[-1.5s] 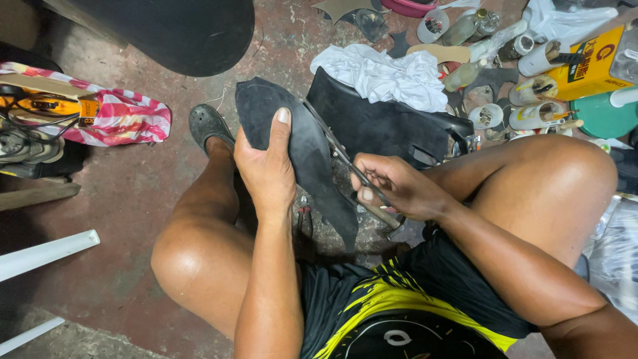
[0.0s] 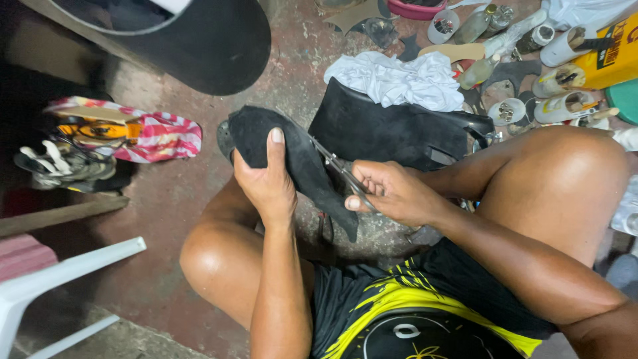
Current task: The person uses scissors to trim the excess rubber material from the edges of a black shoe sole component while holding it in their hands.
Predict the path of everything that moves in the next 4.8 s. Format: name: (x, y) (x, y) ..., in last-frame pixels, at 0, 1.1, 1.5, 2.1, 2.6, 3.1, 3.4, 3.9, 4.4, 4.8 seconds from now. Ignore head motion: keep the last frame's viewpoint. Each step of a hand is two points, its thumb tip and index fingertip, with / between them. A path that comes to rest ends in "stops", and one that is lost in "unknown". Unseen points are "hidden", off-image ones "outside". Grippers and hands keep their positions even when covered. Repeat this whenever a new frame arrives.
black rubber sole piece: (295, 160) (297, 159) (297, 159) (319, 161) (325, 162) (310, 162) (309, 161) (298, 161) (310, 165) (308, 162)
large metal scissors: (335, 164) (336, 164) (335, 161) (345, 145) (354, 154) (338, 152) (339, 154) (332, 156) (340, 159) (338, 158)
right hand: (346, 206)/(367, 198) (341, 201)/(373, 189) (341, 200)/(365, 193) (356, 178)/(377, 183) (359, 178)/(378, 184) (348, 186)/(372, 186) (346, 183)/(372, 183) (345, 198)/(372, 193) (344, 189)/(364, 190) (344, 188)/(367, 190)

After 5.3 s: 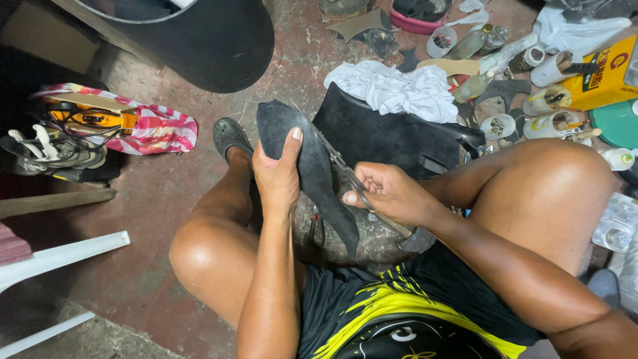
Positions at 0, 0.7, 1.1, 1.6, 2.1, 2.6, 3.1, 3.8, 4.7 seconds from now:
black rubber sole piece: (311, 164) (312, 163) (297, 228) (290, 258) (289, 256) (290, 254) (296, 254) (299, 251) (301, 251)
large metal scissors: (340, 162) (339, 160) (346, 227) (332, 250) (324, 245) (322, 243) (324, 241) (322, 233) (322, 231)
left hand: (296, 131)/(293, 127) (298, 132)/(296, 127) (282, 211)/(275, 202) (278, 233)/(274, 225) (274, 233)/(270, 223) (275, 230)/(271, 219) (283, 228)/(278, 215) (288, 226)/(282, 214) (291, 224)/(287, 213)
right hand: (344, 197)/(366, 197) (343, 193)/(369, 194) (374, 284)/(384, 257) (353, 302)/(366, 281) (345, 294)/(364, 275) (338, 292)/(353, 280) (336, 282)/(357, 275) (335, 271)/(353, 267) (335, 272)/(351, 265)

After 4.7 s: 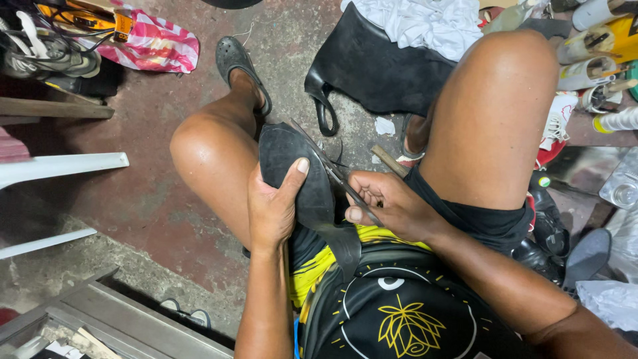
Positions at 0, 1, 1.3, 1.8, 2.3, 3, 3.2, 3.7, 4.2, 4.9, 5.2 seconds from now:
large metal scissors: (336, 173) (340, 169) (341, 168) (341, 168) (346, 166) (347, 165) (346, 160) (349, 164) (346, 160) (349, 160) (352, 161)
left hand: (303, 163)/(299, 150) (314, 162)/(312, 152) (312, 159)/(310, 149) (308, 146)/(309, 146) (316, 148)/(318, 146) (323, 151)/(325, 153) (323, 149)/(324, 150) (324, 151)/(326, 155) (324, 152)/(324, 155) (328, 144)/(329, 144) (328, 144)/(331, 145)
right hand: (346, 216)/(363, 211) (349, 206)/(364, 206) (349, 206)/(367, 206) (351, 209)/(369, 207) (353, 203)/(372, 202) (357, 200)/(371, 202) (357, 200)/(373, 200) (358, 206)/(368, 203) (356, 199)/(373, 202) (359, 199)/(372, 200) (363, 203)/(377, 202)

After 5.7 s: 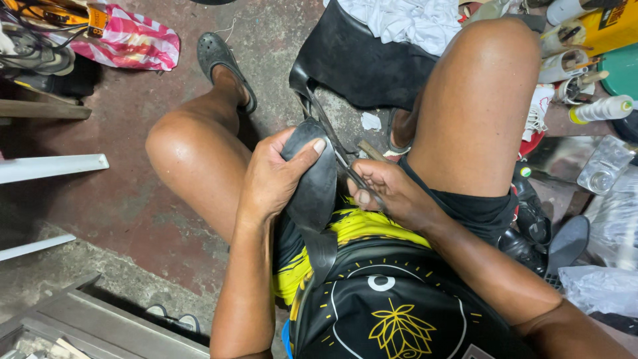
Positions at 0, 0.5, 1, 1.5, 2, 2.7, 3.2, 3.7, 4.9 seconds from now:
black rubber sole piece: (312, 192) (307, 192) (308, 196) (306, 197) (301, 196) (301, 198) (293, 199) (290, 204) (303, 175)
large metal scissors: (342, 160) (341, 157) (344, 161) (344, 156) (343, 161) (347, 158) (346, 164) (349, 169) (358, 149)
left hand: (321, 145)/(324, 145) (318, 143)/(322, 141) (324, 152)/(326, 154) (326, 149)/(329, 151) (318, 150)/(323, 151) (332, 153)/(325, 163) (323, 157)/(319, 164) (327, 167)/(314, 173) (389, 273)/(363, 269)
right hand: (352, 199)/(359, 197) (352, 200)/(365, 198) (355, 203)/(365, 202) (355, 198)/(367, 199) (355, 204)/(369, 203) (357, 195)/(366, 198) (356, 203)/(369, 203) (359, 203)/(365, 204) (372, 206)/(384, 203)

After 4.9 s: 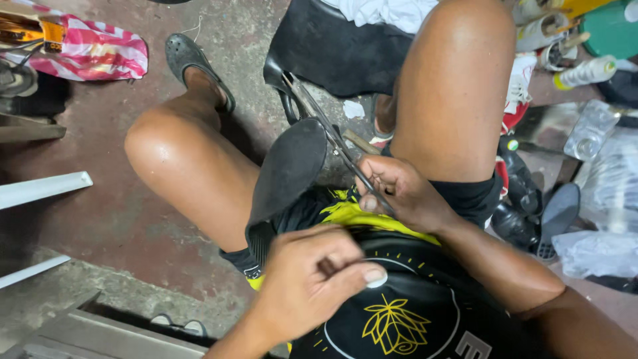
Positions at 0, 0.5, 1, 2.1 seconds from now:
black rubber sole piece: (285, 177) (273, 191) (229, 270) (257, 189)
large metal scissors: (339, 146) (346, 154) (336, 195) (335, 160)
left hand: (376, 274)/(351, 271) (317, 174)/(327, 166) (289, 221)/(306, 202) (316, 157)/(318, 155)
right hand: (358, 203)/(371, 198) (367, 214)/(381, 202) (382, 276)/(380, 241) (344, 198)/(357, 196)

